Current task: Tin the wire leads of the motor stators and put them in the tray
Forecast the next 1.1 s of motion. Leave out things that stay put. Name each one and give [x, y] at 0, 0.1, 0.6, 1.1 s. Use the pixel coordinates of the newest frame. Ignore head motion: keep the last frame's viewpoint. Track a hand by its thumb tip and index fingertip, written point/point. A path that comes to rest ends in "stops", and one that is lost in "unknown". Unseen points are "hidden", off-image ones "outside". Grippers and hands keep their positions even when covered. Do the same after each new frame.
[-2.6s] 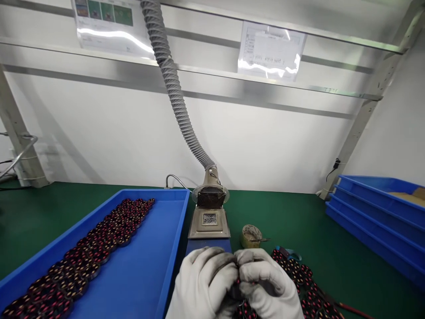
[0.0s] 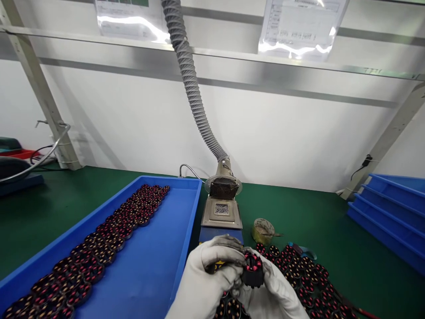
black motor stator with red windings: [252, 269] [251, 268] [252, 255] [256, 270]
left hand: [236, 270]/[243, 265] [234, 268]/[239, 265] [228, 258]/[228, 259] [221, 246]/[218, 237]
right hand: [253, 257]/[244, 250] [253, 262]/[243, 248] [249, 265]/[253, 243] [248, 280]/[268, 277]

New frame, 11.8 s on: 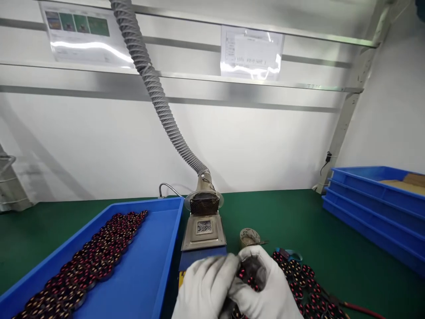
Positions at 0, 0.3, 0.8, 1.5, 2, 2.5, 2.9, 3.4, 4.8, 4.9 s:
black motor stator with red windings: [247, 276] [231, 288] [232, 287] [231, 284] [222, 279] [231, 277] [221, 284] [221, 280] [221, 284] [227, 280]
left hand: [219, 286]/[227, 255] [231, 300]/[229, 272] [228, 305]/[228, 280] [215, 290]/[224, 289] [223, 296]/[227, 271] [223, 306]/[223, 258] [191, 272]/[195, 272] [208, 277]/[206, 260] [203, 282]/[205, 280] [199, 279]/[199, 268]
right hand: [229, 277]/[236, 265] [236, 311]/[234, 278] [261, 263]/[252, 255] [272, 248]/[265, 246] [226, 273]/[221, 261] [239, 271]/[230, 268] [225, 264]/[219, 266] [224, 277]/[221, 264] [227, 265]/[220, 265] [231, 265]/[224, 264]

